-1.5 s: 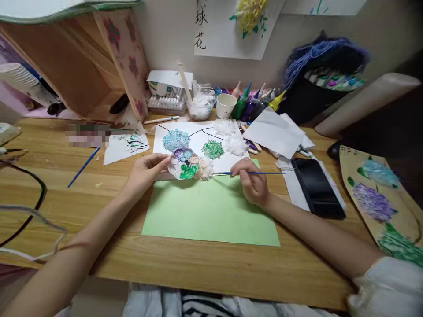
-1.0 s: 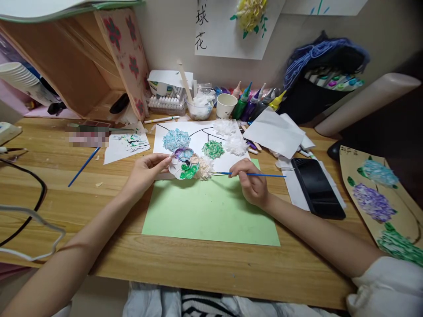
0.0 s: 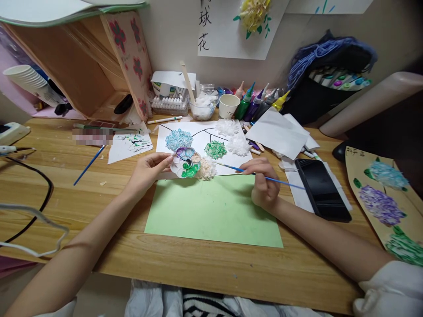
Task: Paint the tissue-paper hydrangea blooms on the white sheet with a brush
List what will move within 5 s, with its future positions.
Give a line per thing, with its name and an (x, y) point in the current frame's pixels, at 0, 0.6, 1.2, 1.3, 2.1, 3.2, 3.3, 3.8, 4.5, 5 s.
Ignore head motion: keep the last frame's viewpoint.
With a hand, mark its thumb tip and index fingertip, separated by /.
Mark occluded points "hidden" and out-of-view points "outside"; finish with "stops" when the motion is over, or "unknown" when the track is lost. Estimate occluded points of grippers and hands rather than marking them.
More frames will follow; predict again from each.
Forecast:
blue paintbrush: (258, 175) (255, 174) (253, 172) (252, 171) (257, 176) (238, 177) (239, 176) (262, 166) (256, 169) (258, 174)
right hand: (257, 174)/(243, 175) (251, 172)/(240, 177) (249, 171)/(238, 176) (249, 169)/(238, 175) (254, 174)/(241, 174) (237, 178)/(226, 176) (238, 177)/(227, 175) (262, 161)/(251, 168) (252, 166)/(243, 172) (254, 170)/(244, 177)

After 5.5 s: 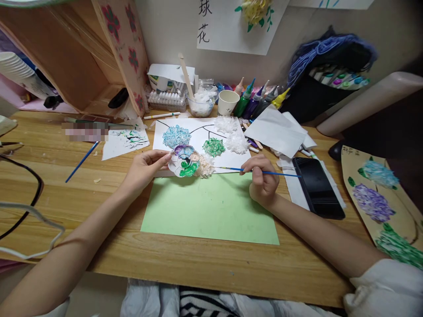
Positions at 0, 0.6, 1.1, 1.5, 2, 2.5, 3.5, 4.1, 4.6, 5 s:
blue paintbrush: (256, 172) (252, 174) (254, 172) (250, 176) (243, 178) (239, 178) (252, 168) (250, 169) (262, 173) (240, 176)
right hand: (255, 168)/(244, 175) (248, 170)/(240, 177) (251, 168)/(242, 174) (243, 174)/(236, 179) (240, 179)/(230, 177) (235, 179)/(225, 177) (250, 166)/(241, 174) (247, 166)/(240, 175) (259, 170)/(248, 176) (236, 178)/(226, 175)

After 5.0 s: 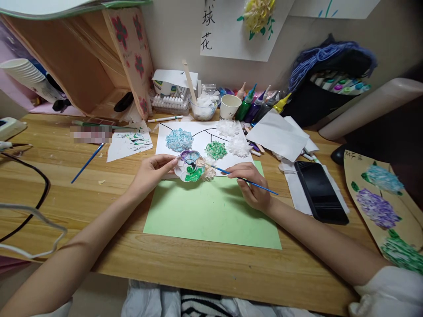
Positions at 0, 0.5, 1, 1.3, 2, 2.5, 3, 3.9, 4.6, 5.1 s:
blue paintbrush: (242, 179) (258, 182) (257, 181) (256, 181) (256, 184) (249, 181) (252, 182) (252, 183) (250, 184) (234, 180)
right hand: (238, 181)/(228, 178) (255, 181)/(244, 183) (249, 178)/(243, 184) (250, 177)/(243, 182) (250, 180)/(243, 186) (244, 180)/(238, 185) (246, 180)/(238, 186) (244, 180)/(237, 186) (246, 185)/(235, 184) (234, 182)/(224, 180)

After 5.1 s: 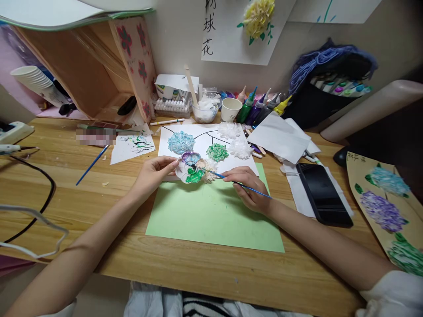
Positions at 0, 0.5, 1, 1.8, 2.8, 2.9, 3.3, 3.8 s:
blue paintbrush: (236, 182) (259, 178) (250, 178) (251, 174) (235, 179) (239, 181) (234, 179) (234, 180)
right hand: (236, 184)/(226, 182) (257, 176)/(250, 180) (247, 176)/(240, 179) (249, 174)/(242, 176) (237, 182)/(225, 179) stops

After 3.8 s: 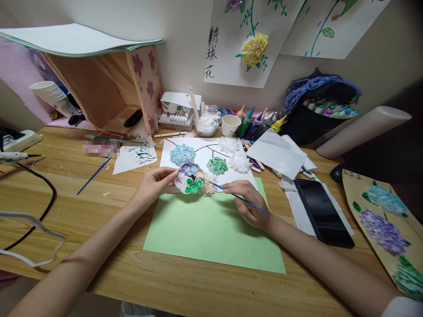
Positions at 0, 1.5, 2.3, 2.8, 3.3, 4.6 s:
blue paintbrush: (234, 195) (243, 189) (243, 192) (240, 195) (240, 195) (231, 197)
small flower-shaped paint palette: (190, 179) (183, 172) (183, 172) (183, 172) (183, 173) (187, 176)
left hand: (181, 173)/(180, 173) (173, 166)/(172, 166) (173, 166)/(172, 167) (172, 166)/(172, 166) (173, 167)/(173, 167) (178, 170)/(177, 170)
right hand: (236, 198)/(225, 193) (244, 190)/(233, 190) (243, 193)/(233, 193) (238, 195)/(228, 194) (238, 195)/(228, 193) (236, 204)/(224, 197)

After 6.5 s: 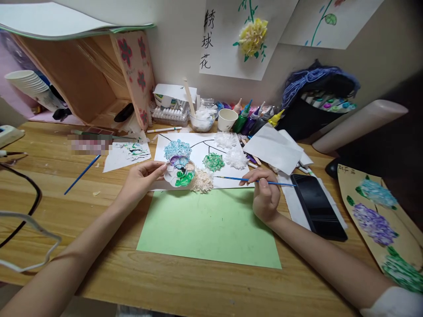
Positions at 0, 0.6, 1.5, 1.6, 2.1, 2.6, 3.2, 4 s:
blue paintbrush: (254, 181) (248, 183) (247, 187) (248, 190) (247, 190) (244, 186) (239, 192) (251, 190)
right hand: (261, 179)/(251, 183) (251, 181)/(238, 184) (247, 188)/(238, 188) (247, 190)/(238, 190) (247, 190)/(238, 191) (245, 187)/(235, 188) (243, 197)/(231, 194) (253, 191)/(241, 190)

